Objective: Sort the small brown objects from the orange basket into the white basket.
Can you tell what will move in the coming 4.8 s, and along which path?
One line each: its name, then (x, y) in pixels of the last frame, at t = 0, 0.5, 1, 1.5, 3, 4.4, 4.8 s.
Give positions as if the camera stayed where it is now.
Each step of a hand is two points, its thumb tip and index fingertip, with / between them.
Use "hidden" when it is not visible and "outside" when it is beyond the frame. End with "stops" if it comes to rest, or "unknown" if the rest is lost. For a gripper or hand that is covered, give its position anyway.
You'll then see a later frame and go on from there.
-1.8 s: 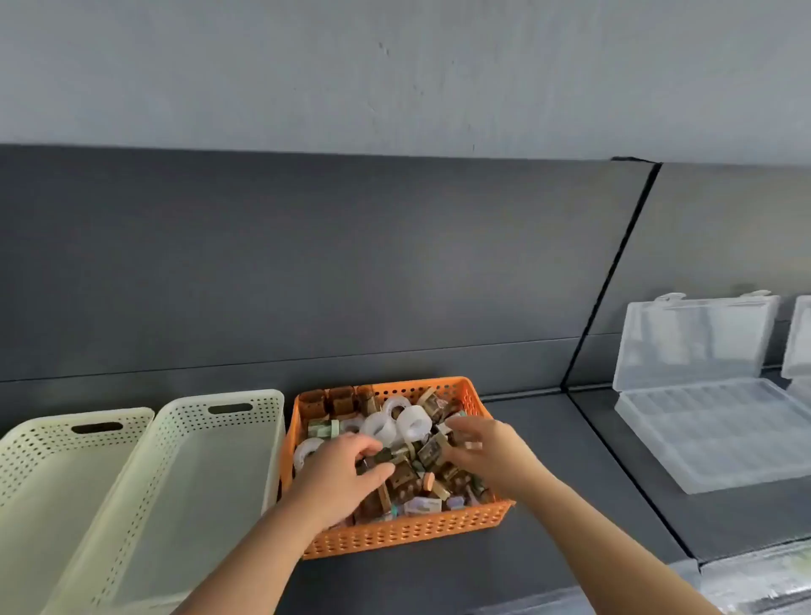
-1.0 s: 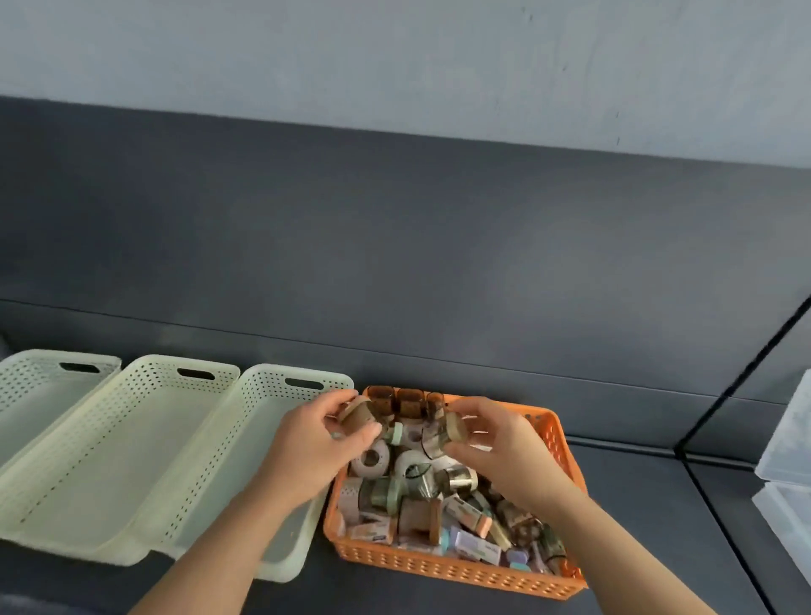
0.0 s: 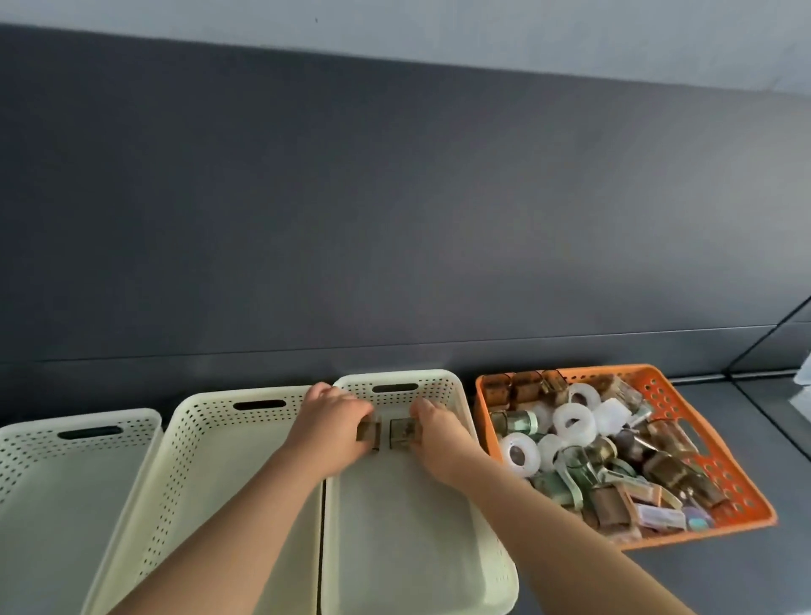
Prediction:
brown pencil sharpener: (495, 389) (495, 389) (499, 391) (397, 433) (357, 468) stops
brown pencil sharpener: (526, 387) (526, 387) (526, 387) (479, 423) (414, 478) stops
clear tape roll: (574, 422) (574, 422) (574, 422) (574, 422) (576, 420) (188, 456) (205, 452)
clear tape roll: (611, 416) (611, 416) (611, 416) (611, 416) (623, 417) (269, 442) (261, 450)
left hand: (377, 436)/(372, 416) (490, 393)/(482, 371) (507, 389)/(499, 359) (412, 447)/(415, 415) (595, 424)/(566, 377) (204, 470)/(196, 421) (215, 457)/(225, 412)
right hand: (419, 435)/(412, 406) (560, 394)/(556, 360) (557, 394)/(542, 360) (486, 440)/(468, 394) (636, 422)/(618, 390) (278, 424)/(271, 416) (280, 426)/(277, 446)

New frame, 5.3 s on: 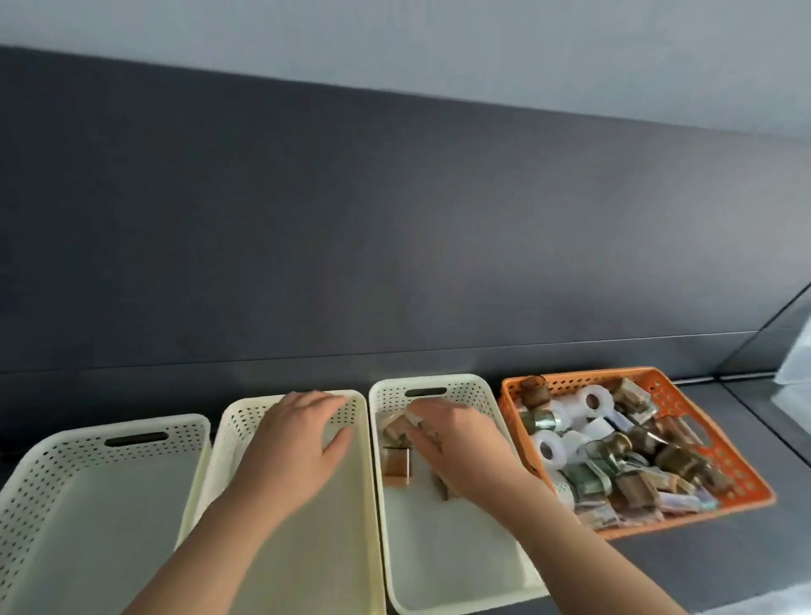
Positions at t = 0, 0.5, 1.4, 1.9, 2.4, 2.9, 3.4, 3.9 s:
brown pencil sharpener: (638, 491) (638, 491) (614, 469) (457, 477) (414, 503) stops
brown pencil sharpener: hidden hidden (685, 454) (546, 474) (479, 503) (486, 506) (492, 508) (492, 508)
eraser with teal end: hidden hidden (628, 499) (628, 499) (628, 499) (628, 499) (628, 499) (629, 463)
eraser with orange end: (651, 476) (651, 476) (651, 476) (651, 476) (651, 476) (656, 476) (662, 476) (674, 451)
left hand: (356, 422)/(347, 402) (628, 456)/(603, 420) (650, 477)/(628, 426) (494, 505)/(477, 460) (439, 517)/(430, 470) (595, 478)/(587, 436) (628, 496)/(623, 461) (622, 463)/(628, 453)
right hand: (414, 422)/(410, 423) (657, 437)/(638, 415) (685, 471)/(662, 437) (546, 491)/(522, 448) (483, 512)/(464, 479) (654, 478)/(636, 442) (675, 481)/(669, 481) (676, 445)/(663, 440)

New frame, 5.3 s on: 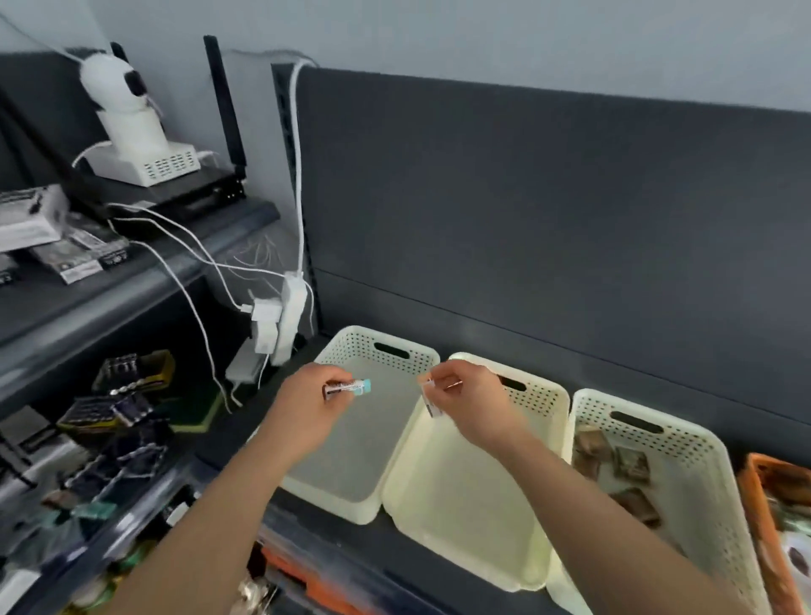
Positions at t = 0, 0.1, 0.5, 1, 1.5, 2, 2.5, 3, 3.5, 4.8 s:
eraser with teal end: (348, 387) (346, 373) (348, 392) (367, 380) stops
eraser with orange end: (431, 397) (410, 384) (397, 397) (386, 398) stops
clear tape roll: hidden hidden hidden hidden hidden outside outside outside (489, 422) (455, 441)
clear tape roll: outside outside outside outside outside outside outside outside (554, 435) (522, 453)
left hand: (347, 390)/(353, 380) (344, 376)/(351, 366) (350, 374)/(351, 371) (483, 374)/(485, 375) outside outside outside outside (509, 440)/(504, 395) outside
right hand: (426, 383)/(428, 382) (404, 369)/(405, 367) (397, 379)/(397, 373) (535, 389)/(539, 376) outside outside outside outside (561, 447)/(556, 436) outside

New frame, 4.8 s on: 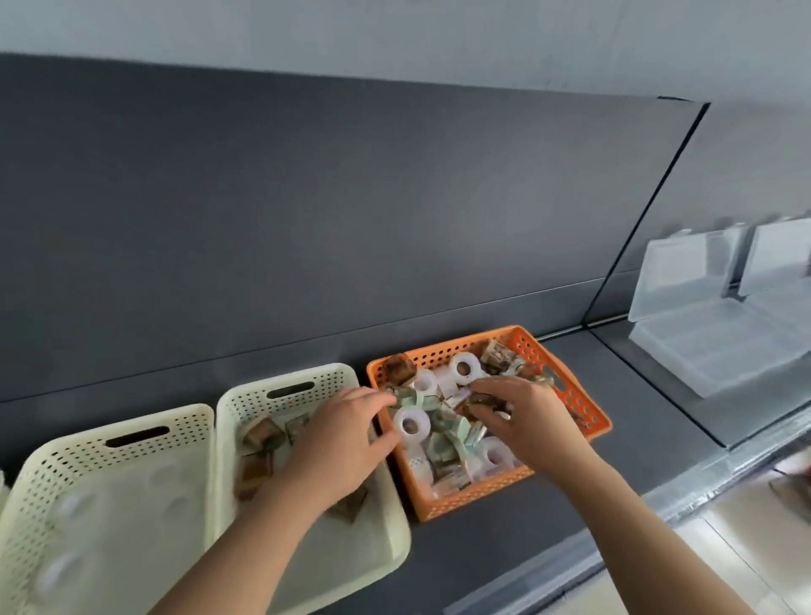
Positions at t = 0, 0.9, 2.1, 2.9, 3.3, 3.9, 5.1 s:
green pencil sharpener: (402, 397) (405, 398) (279, 504) hidden hidden (282, 585) (282, 585)
green pencil sharpener: (449, 424) (451, 426) (327, 471) (335, 448) (338, 438) stops
brown pencil sharpener: hidden hidden hidden (485, 410) (485, 410) (496, 406) (276, 493)
brown pencil sharpener: (498, 356) (498, 356) (498, 356) (498, 356) (498, 352) (527, 356) (337, 459)
left hand: (404, 423)/(401, 381) (415, 391)/(407, 377) (294, 513)/(281, 473) (422, 379)/(412, 356) (451, 357)/(437, 335) (519, 401)/(505, 375) (282, 482)/(267, 463)
right hand: (473, 408)/(468, 388) (453, 426)/(441, 418) (336, 479)/(309, 455) (494, 383)/(484, 360) (495, 358)/(488, 346) (537, 367)/(521, 339) (342, 471)/(316, 443)

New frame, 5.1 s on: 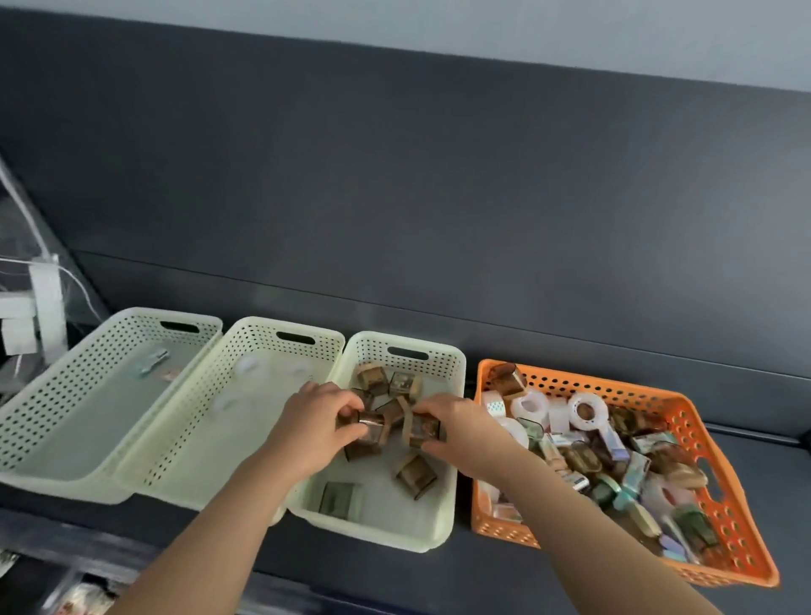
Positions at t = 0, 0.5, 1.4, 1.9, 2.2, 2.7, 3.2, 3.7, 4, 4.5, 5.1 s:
clear tape roll: (558, 415) (558, 415) (558, 415) (561, 419) (538, 389) (264, 391) (231, 390) (248, 388) (258, 387) stops
clear tape roll: (587, 411) (587, 411) (605, 412) (645, 430) (607, 408) (366, 375) (287, 387) stops
left hand: (372, 421)/(368, 401) (414, 387)/(415, 362) (559, 406)/(566, 374) (573, 431)/(573, 389) (547, 405)/(541, 355) (277, 406)/(268, 360) (234, 402)/(246, 361) (317, 366)/(325, 350) (468, 408)/(480, 371) (512, 394)/(513, 363) (526, 386)/(517, 358)
right hand: (422, 440)/(411, 406) (488, 422)/(484, 387) (608, 425)/(602, 387) (646, 442)/(640, 405) (606, 420)/(607, 381) (364, 389)/(365, 356) (276, 396)/(288, 363) (366, 388)/(375, 360) (529, 432)/(538, 397) (598, 447)/(591, 420) (602, 423)/(597, 390)

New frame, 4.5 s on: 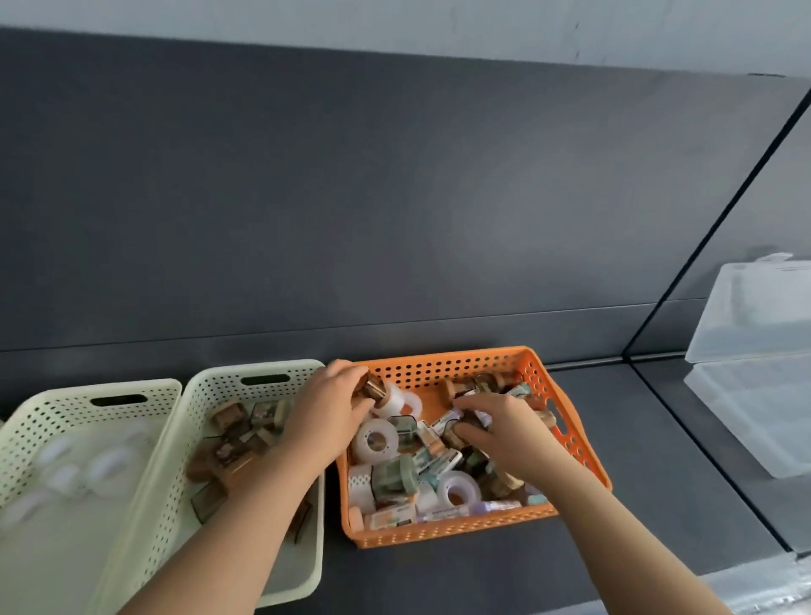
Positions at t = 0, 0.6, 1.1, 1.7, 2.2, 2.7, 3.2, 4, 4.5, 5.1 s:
brown pencil sharpener: (371, 388) (385, 377) (371, 384) (207, 467) (212, 469) hidden hidden hidden hidden hidden
brown pencil sharpener: (459, 389) (456, 389) (438, 392) (286, 451) (282, 479) (285, 480) (288, 480) (288, 480) (288, 480) hidden
brown pencil sharpener: (456, 435) (456, 435) (456, 435) (456, 435) (456, 435) (456, 435) (458, 432) (265, 432) (205, 434) (222, 430)
brown pencil sharpener: hidden hidden hidden (512, 429) (512, 429) (525, 420) (535, 413) (378, 413) (277, 425) hidden
left hand: (372, 393)/(370, 361) (386, 381)/(375, 355) (374, 390)/(360, 364) (204, 490)/(207, 442) (219, 478)/(224, 436) (415, 423)/(422, 399) (474, 437)/(465, 410) (272, 444)/(260, 400) (219, 442)/(217, 399) (363, 405)/(360, 368)
right hand: (458, 421)/(451, 396) (466, 394)/(459, 363) (436, 391)/(444, 382) (283, 471)/(283, 445) (289, 459)/(290, 425) (522, 440)/(511, 416) (530, 424)/(515, 389) (365, 425)/(360, 383) (284, 441)/(280, 416) (453, 409)/(445, 384)

